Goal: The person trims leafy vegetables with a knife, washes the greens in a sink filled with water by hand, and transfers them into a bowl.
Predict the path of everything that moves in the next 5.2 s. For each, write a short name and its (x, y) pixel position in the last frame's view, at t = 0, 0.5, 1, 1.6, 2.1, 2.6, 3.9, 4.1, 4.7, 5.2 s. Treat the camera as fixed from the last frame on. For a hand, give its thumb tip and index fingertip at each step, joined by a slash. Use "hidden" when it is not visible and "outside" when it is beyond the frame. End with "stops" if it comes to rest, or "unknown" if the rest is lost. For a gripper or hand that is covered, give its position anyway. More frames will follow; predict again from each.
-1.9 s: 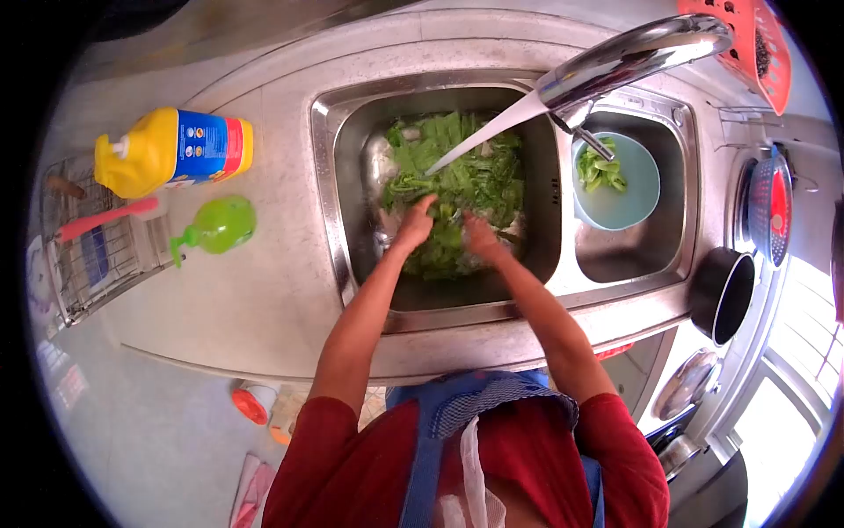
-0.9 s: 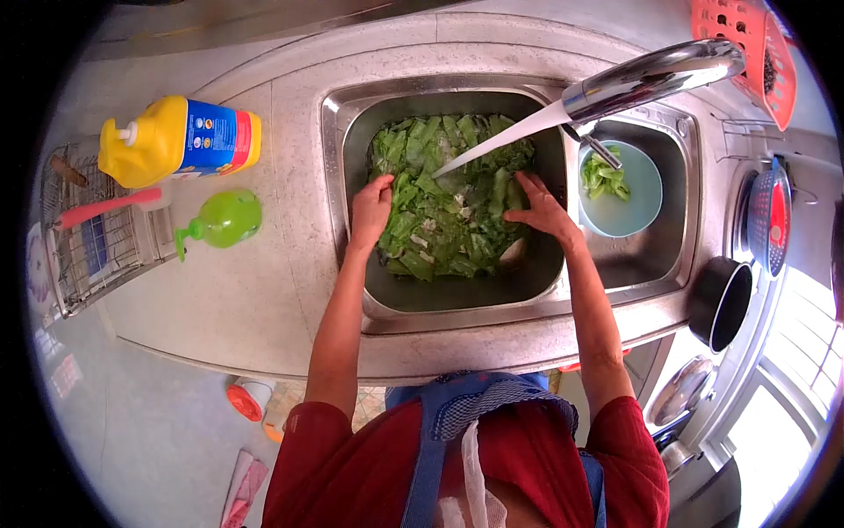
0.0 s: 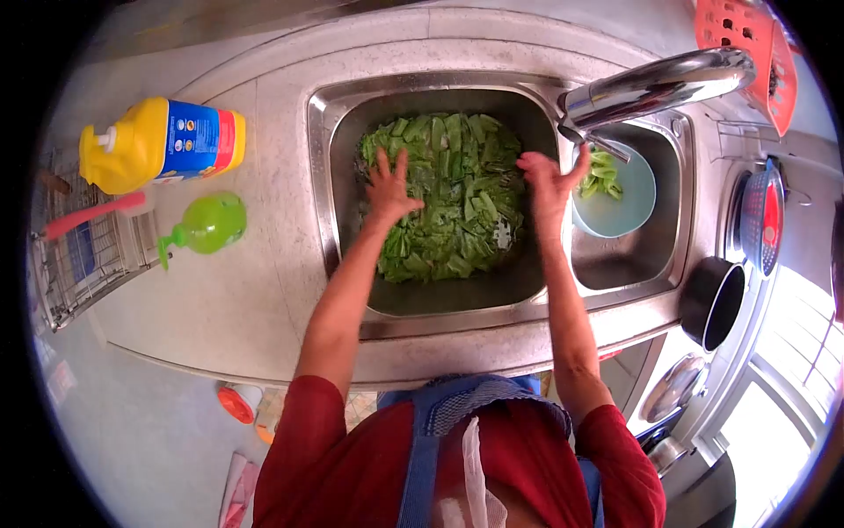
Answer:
chopped leafy greens: (446, 195) (446, 196) (444, 215) (442, 211) (447, 191) (450, 189) (458, 184) (449, 194) (446, 191) (440, 179)
pale green stem piece: hidden hidden hidden hidden hidden hidden (435, 216) (500, 217) hidden hidden
left hand: (415, 200)/(403, 151) (423, 181)/(400, 153) (414, 167)/(414, 161) (405, 172)/(398, 170) (438, 257)/(421, 232) (419, 216)/(408, 209) (437, 223)/(437, 211) (436, 223)/(430, 197) (452, 239)/(419, 219) (424, 230)/(426, 208)
right hand: (544, 160)/(562, 141) (469, 162)/(486, 129) (422, 163)/(443, 131) (473, 180)/(476, 164) (463, 261)/(477, 230) (439, 257)/(435, 239) (439, 239)/(444, 209) (505, 236)/(508, 212) (459, 235)/(476, 204) (462, 229)/(452, 204)

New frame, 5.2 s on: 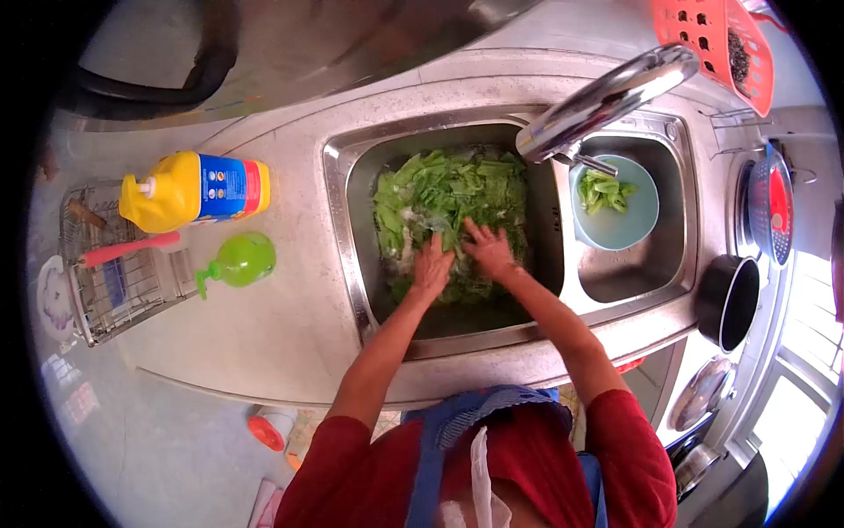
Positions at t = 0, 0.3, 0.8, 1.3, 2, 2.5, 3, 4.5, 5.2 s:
chopped leafy greens: (451, 211) (455, 220) (456, 244) (450, 232) (450, 226) (448, 232) (456, 235) (495, 273) (458, 233)
left hand: (440, 260)/(440, 239) (421, 224)/(421, 196) (433, 222)/(428, 167) (443, 281)/(433, 251) (451, 297)/(428, 258) (433, 230)/(425, 178) (449, 265)/(439, 235) (436, 294)/(429, 261) (425, 291)/(418, 268)
right hand: (476, 257)/(464, 233) (460, 233)/(460, 216) (456, 235)/(443, 205) (468, 258)/(477, 229) (468, 283)/(469, 251) (470, 250)/(451, 235) (473, 197)/(482, 164) (500, 286)/(503, 272) (635, 207)/(651, 191)

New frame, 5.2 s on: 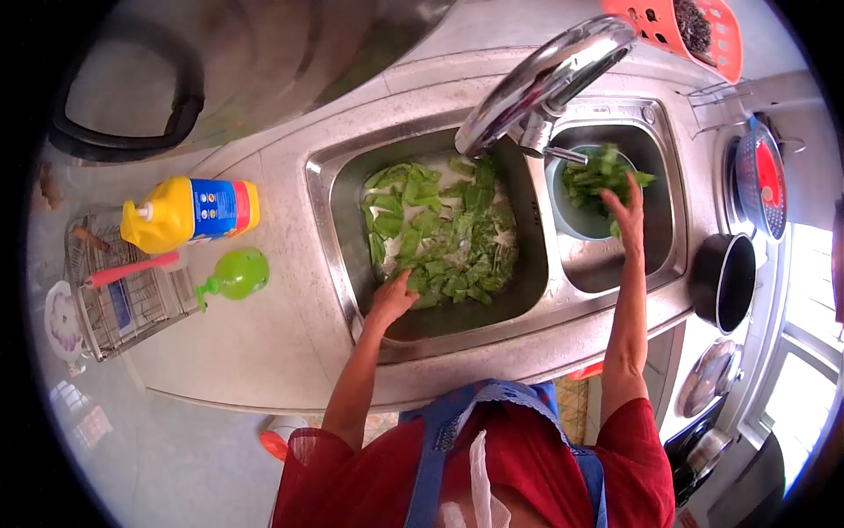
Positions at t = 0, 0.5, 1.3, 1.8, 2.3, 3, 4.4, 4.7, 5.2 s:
chopped leafy greens: (442, 235) (444, 238) (444, 256) (444, 258) (532, 264) (451, 257) (465, 295) (461, 293) (609, 207)
left hand: (414, 294)/(407, 273) (416, 216)/(402, 171) (431, 295)/(414, 248) (449, 304)/(440, 265) (403, 280)/(397, 261) (431, 224)/(408, 185) (457, 287)/(451, 269) (453, 300)/(446, 266) (421, 280)/(423, 261)
right hand: (614, 193)/(630, 176) (469, 192)/(474, 155) (449, 274)/(463, 243) (444, 280)/(446, 256) (533, 271)/(541, 241) (503, 207)/(501, 182) (448, 280)/(442, 267) (444, 270)/(440, 277) (607, 203)/(612, 179)

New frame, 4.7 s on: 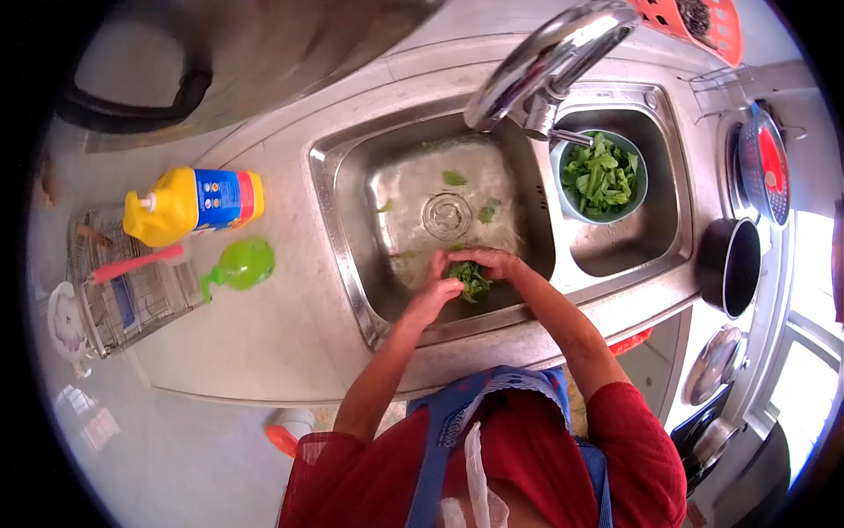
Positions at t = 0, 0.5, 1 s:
chopped leafy greens: (468, 279) (614, 188) (594, 169)
left hand: (460, 285)/(453, 252) (428, 265)/(430, 246) (436, 284)/(438, 273)
right hand: (450, 256)/(446, 264) (613, 184)/(618, 160) (631, 212)/(633, 203)

